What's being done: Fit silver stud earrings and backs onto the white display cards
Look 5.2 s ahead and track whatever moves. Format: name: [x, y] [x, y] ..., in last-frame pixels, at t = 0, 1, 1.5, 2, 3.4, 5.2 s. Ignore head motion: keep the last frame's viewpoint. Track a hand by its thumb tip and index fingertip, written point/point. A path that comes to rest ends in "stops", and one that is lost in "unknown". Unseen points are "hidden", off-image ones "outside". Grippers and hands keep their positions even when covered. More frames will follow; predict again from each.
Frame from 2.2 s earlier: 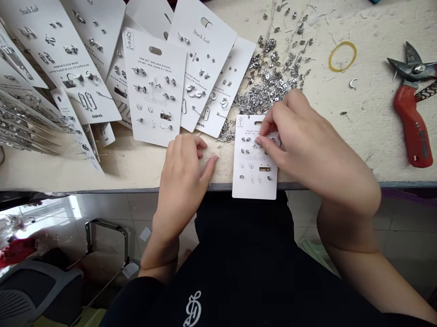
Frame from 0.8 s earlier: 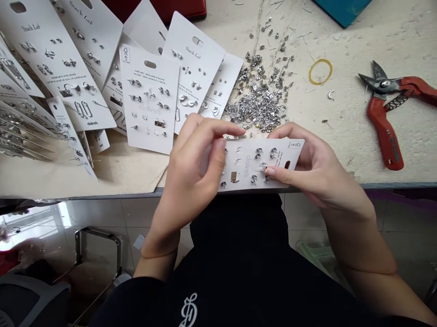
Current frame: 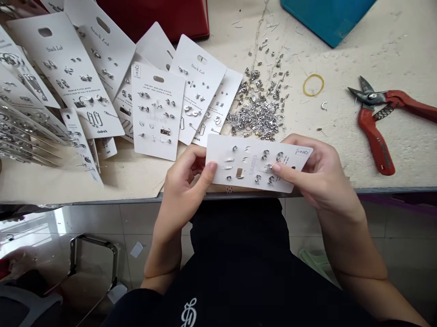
white earring display card: [256, 163] [351, 83] [323, 86] stops
white earring display card: [82, 145] [82, 145] [81, 149] [62, 156] [193, 115] hidden
left hand: [217, 161]/[216, 163] [122, 151]/[88, 133] [105, 162]/[47, 144] [95, 168]/outside [209, 164]/[156, 130] unknown
right hand: [267, 175]/[280, 161] [353, 107]/[370, 69] unknown

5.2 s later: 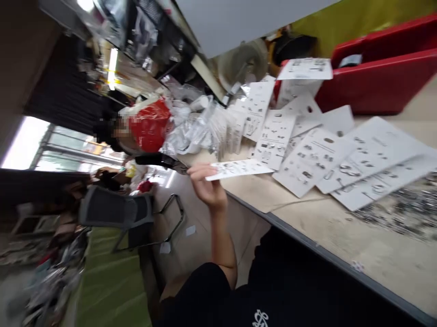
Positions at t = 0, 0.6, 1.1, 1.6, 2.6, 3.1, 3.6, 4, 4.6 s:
white earring display card: hidden hidden [407, 181] [427, 120] outside outside outside outside outside

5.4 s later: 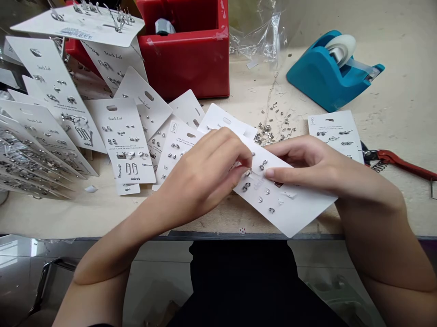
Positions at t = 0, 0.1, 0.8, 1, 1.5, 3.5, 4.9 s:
white earring display card: [277, 186] [276, 188] [278, 192] [282, 197] [281, 203] [284, 178] [274, 221]
left hand: [243, 168]/[248, 171] [250, 173]/[252, 173] [250, 180]/[252, 183] [251, 180]/[251, 185] [259, 178]/[245, 185] [190, 245]/[176, 239] [241, 204]/[250, 199]
right hand: [255, 187]/[270, 187] [255, 185]/[270, 188] [258, 185]/[272, 190] [258, 190]/[271, 194] [258, 186]/[260, 192] [269, 172]/[266, 172] [265, 215]/[261, 220]

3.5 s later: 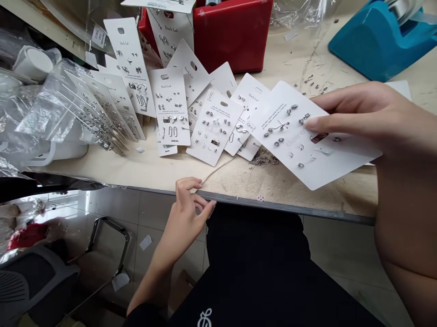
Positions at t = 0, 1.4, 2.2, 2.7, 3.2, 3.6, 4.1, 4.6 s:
white earring display card: [311, 136] [294, 177] [290, 171] [292, 173] [289, 179] stops
left hand: [212, 200]/[202, 190] [264, 162]/[273, 158] [266, 157]/[269, 159] [265, 166]/[278, 161] [261, 166]/[267, 174] [199, 159]/[207, 157] [270, 171]/[277, 163] [274, 173]/[284, 171]
right hand: [296, 128]/[292, 135] [287, 168]/[281, 176] [290, 169]/[289, 180] [296, 183]/[281, 179] [292, 181]/[295, 193] [298, 176]/[291, 188] [298, 182]/[294, 189] [298, 185]/[293, 191]

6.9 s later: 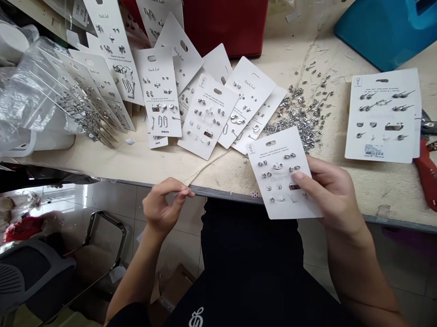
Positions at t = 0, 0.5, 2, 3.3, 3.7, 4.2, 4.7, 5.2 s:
left hand: [191, 190]/[192, 190] [250, 192]/[257, 191] [259, 185]/[251, 168] [268, 181]/[265, 153] [266, 181]/[265, 153] [274, 180]/[273, 171] [272, 176]/[278, 176] [272, 178]/[277, 168]
right hand: [291, 171]/[278, 168] [293, 176]/[288, 148] [304, 179]/[310, 175] [281, 185]/[288, 171] [283, 185]/[282, 173] [285, 185]/[286, 175] [301, 181]/[319, 156] [289, 181]/[293, 180]

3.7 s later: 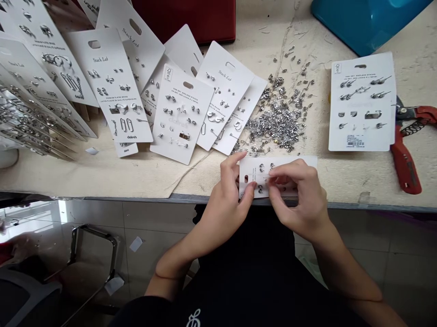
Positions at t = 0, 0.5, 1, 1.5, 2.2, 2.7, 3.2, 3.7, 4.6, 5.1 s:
left hand: [253, 183]/[249, 154] [261, 183]/[258, 174] [257, 179]/[264, 180] [259, 180]/[263, 170] [256, 176]/[256, 180] [259, 177]/[259, 176] [261, 177]/[267, 183] [251, 179]/[256, 183] [246, 194]/[258, 187] [246, 195]/[262, 186]
right hand: [270, 185]/[268, 175] [272, 186]/[272, 177] [288, 181]/[305, 156] [276, 180]/[279, 180] [275, 178]/[282, 186] [273, 176]/[283, 188] [276, 177]/[280, 191] [274, 176]/[280, 182] [284, 186]/[270, 187] [278, 189]/[269, 187]

